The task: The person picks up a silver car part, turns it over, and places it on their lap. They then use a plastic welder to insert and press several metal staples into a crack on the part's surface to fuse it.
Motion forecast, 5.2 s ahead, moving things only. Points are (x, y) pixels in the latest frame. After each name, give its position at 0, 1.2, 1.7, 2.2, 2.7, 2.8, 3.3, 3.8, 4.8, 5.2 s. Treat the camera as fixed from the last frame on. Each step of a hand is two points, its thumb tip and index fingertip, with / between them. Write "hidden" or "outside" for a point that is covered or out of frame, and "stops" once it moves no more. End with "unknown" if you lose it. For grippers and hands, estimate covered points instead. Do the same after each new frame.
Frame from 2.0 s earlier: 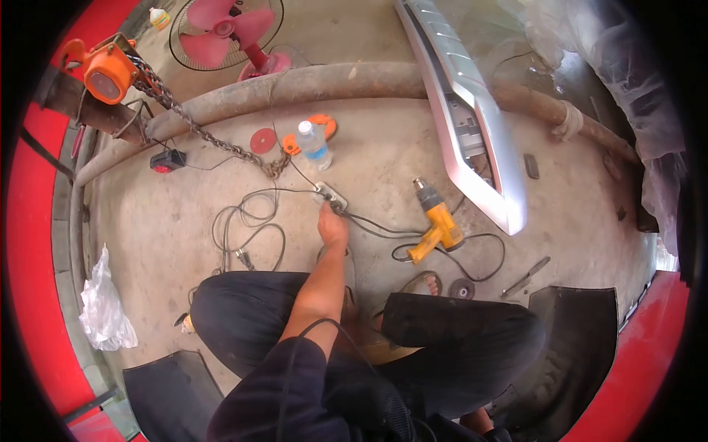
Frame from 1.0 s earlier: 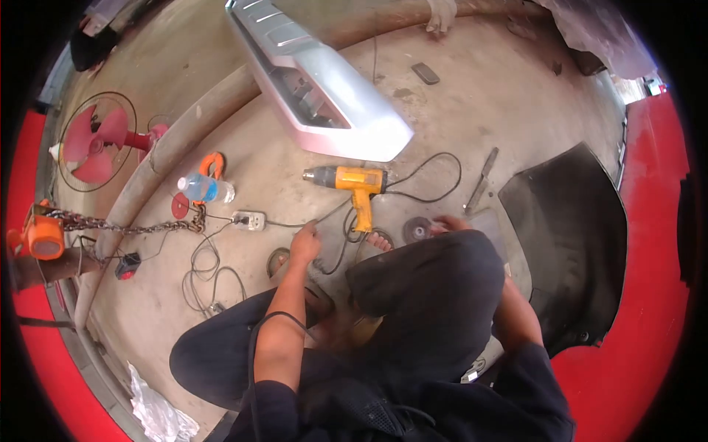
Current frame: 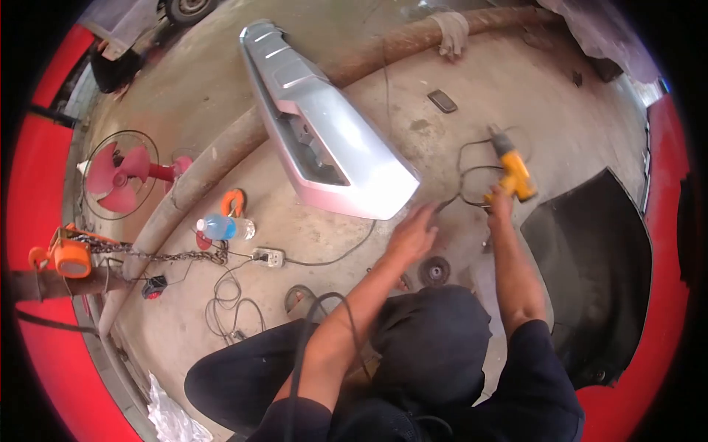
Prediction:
silver car bumper trim: (321, 124) (309, 112) (293, 110) (299, 160) (311, 163) (315, 169) (298, 161) (270, 176) (175, 370) (285, 354)
yellow heat gun: (513, 171) (424, 207) (496, 231) (499, 206) stops
left hand: (431, 229)/(431, 210) (312, 179)/(318, 173) (317, 202)/(322, 191) (329, 292)/(328, 277) (347, 314)/(343, 297) (353, 316)/(345, 293) (329, 283)/(329, 271) (282, 257)/(307, 242) (149, 401)/(134, 384) (237, 335)/(235, 307)
right hand: (492, 184)/(495, 187) (456, 323)/(461, 322) (504, 224)/(494, 214) (343, 214)/(365, 182) (360, 199)/(376, 206) (364, 192)/(380, 203) (344, 222)/(379, 215) (334, 246)/(355, 232) (364, 368)/(381, 347) (447, 417)/(470, 433)

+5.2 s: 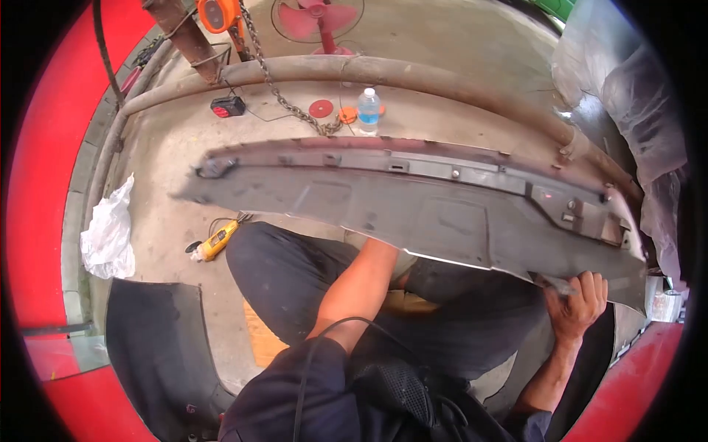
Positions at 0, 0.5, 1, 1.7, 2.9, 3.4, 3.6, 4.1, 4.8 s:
silver car bumper trim: (415, 204) (421, 231) (398, 228) (395, 234) (478, 255) stops
translucent plastic tool case: hidden hidden (493, 326) hidden (484, 343) (505, 342) (514, 349) (515, 348) (520, 354)
left hand: (395, 160)/(402, 146) (412, 201)/(417, 193) (410, 206)/(409, 198) (403, 285)/(398, 280) (349, 258)/(342, 256) (362, 258)/(352, 258) (378, 274)/(368, 273) (368, 269)/(361, 267) (369, 268)/(361, 266)
right hand: (549, 283)/(569, 288) (545, 336)/(553, 336) (509, 309)/(525, 308) (510, 292)/(518, 269) (471, 320)/(471, 317) (494, 341)/(497, 347) (508, 336)/(517, 331) (511, 318)/(514, 314) (518, 317)/(522, 315)

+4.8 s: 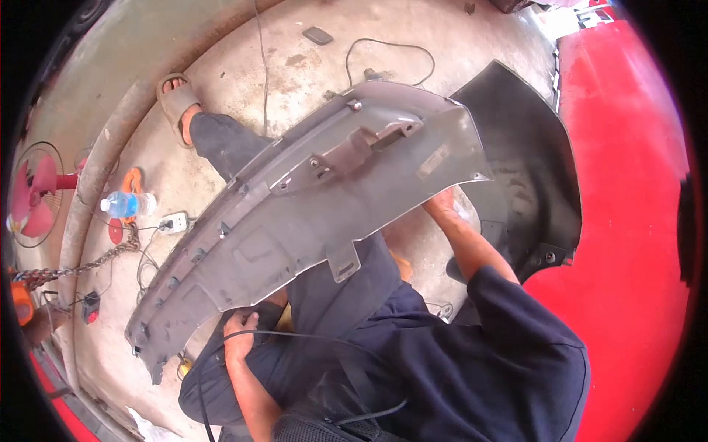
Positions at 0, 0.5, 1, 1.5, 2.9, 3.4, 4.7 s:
translucent plastic tool case: (460, 206) (412, 223) (412, 226) (415, 225) (411, 212) (415, 212) (430, 191)
right hand: (422, 182)/(424, 174) (413, 233)/(426, 222) (424, 229)/(418, 236) (424, 226)/(413, 233) (417, 228)/(410, 237) (387, 230)/(385, 226) (424, 205)/(437, 191)

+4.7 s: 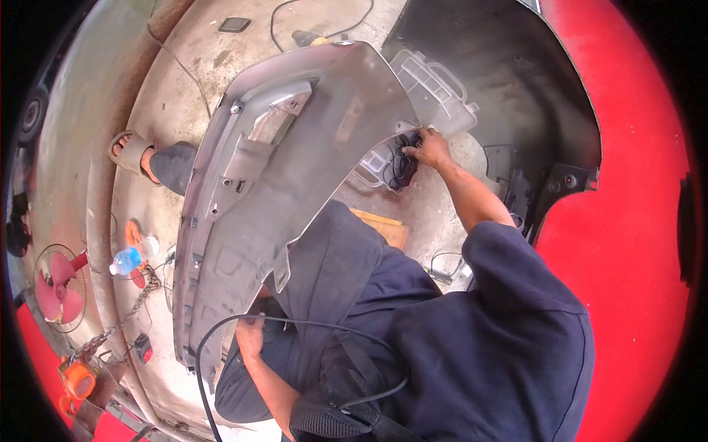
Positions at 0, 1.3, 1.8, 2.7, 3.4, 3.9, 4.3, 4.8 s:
black plastic welder gun: (406, 157) (401, 158) (401, 159) (409, 153) (404, 156) (406, 152) (432, 136) (478, 110)
right hand: (405, 151)/(418, 131) (404, 148)/(412, 149) (402, 153)/(408, 150) (354, 175)/(357, 173) (402, 137)/(416, 119) (410, 136)/(416, 123) (446, 130)/(456, 118) (494, 104)/(503, 93)

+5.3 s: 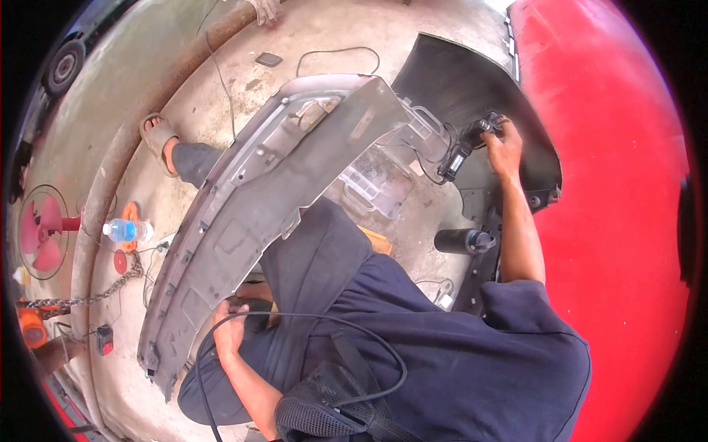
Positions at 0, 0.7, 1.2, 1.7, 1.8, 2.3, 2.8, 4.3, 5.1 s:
black plastic welder gun: (471, 138) (515, 113) (178, 281) (180, 299) (181, 297) (144, 415) (139, 402) (134, 395) (133, 393)
left hand: (245, 309)/(235, 301) (239, 312)/(238, 303) (192, 327)/(202, 288) (191, 318)/(184, 295) (191, 319)/(178, 297) (143, 408)/(142, 403) (143, 394)/(140, 399) (133, 387)/(135, 384) (134, 387)/(136, 384)
right hand: (486, 134)/(491, 124) (547, 122)/(543, 93) (192, 251)/(162, 235) (185, 281)/(174, 275) (192, 278)/(185, 274) (197, 195)/(194, 210) (321, 73)/(309, 87) (170, 240)/(173, 237) (172, 243)/(173, 238)

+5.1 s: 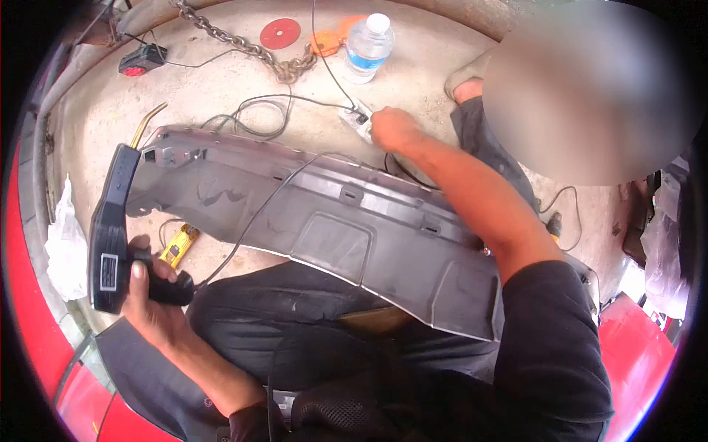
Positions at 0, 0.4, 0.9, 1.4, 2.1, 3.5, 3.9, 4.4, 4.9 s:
black plastic welder gun: (113, 243) (112, 258) (113, 268) (114, 268) (137, 267) (146, 256) (146, 269) (151, 269) (154, 262)
left hand: (134, 263)/(135, 239) (136, 265)/(129, 248) (133, 271)/(128, 258) (138, 271)/(135, 256) (161, 264)/(153, 258) (178, 265)/(156, 256) (173, 275)/(159, 266) (174, 275)/(167, 263) (176, 269)/(171, 264)
right hand: (379, 134)/(382, 129) (414, 181)/(420, 149) outside (485, 395)/(481, 389) (482, 321)/(481, 319) (491, 317)/(491, 314) (493, 317)/(491, 317) (498, 323)/(498, 323) (499, 326)/(499, 326)

